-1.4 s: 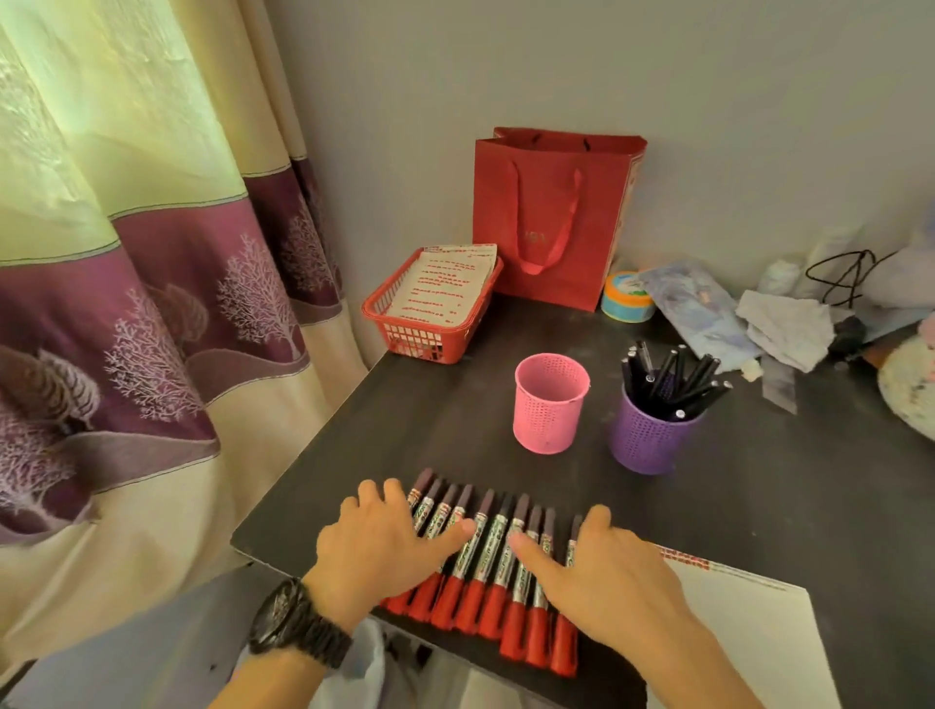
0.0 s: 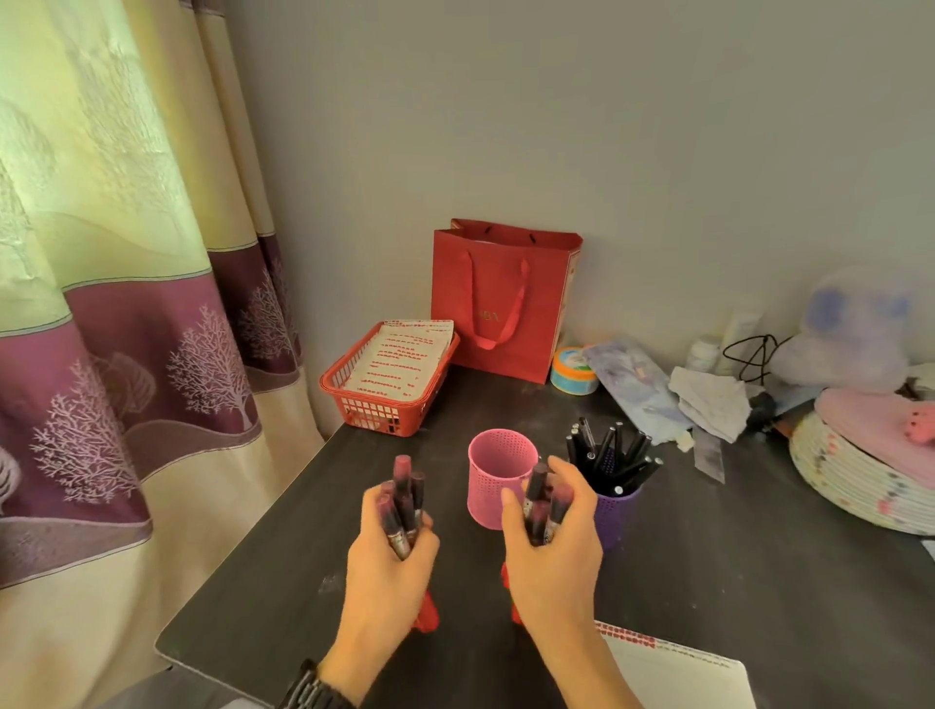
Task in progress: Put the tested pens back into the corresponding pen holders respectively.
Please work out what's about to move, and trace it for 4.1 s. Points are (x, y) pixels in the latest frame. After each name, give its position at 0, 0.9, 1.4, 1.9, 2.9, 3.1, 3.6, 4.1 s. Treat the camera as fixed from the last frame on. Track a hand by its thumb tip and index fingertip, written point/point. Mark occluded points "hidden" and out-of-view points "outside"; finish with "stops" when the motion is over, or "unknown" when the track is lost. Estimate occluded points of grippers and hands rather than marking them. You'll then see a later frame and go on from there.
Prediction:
bunch of red markers: (408, 541) (438, 568) (443, 403) (473, 410) (502, 437) stops
bunch of red markers: (536, 538) (512, 568) (572, 406) (534, 411) (529, 444) stops
pink pen holder: (500, 479) (500, 479) (500, 479) (500, 479) (496, 489) (505, 485) (518, 476) (520, 470)
left hand: (432, 527)/(417, 489) (470, 541)/(453, 523) (456, 363)/(447, 358) (493, 385)/(479, 373) (525, 513)/(469, 441) (524, 506)/(478, 440) (531, 496)/(491, 430) (499, 515)/(468, 472)
right hand: (499, 498)/(542, 457) (470, 542)/(493, 528) (552, 359)/(557, 361) (505, 371)/(522, 365) (570, 566)/(578, 531) (608, 553)/(636, 492) (581, 546)/(619, 473) (582, 543)/(613, 469)

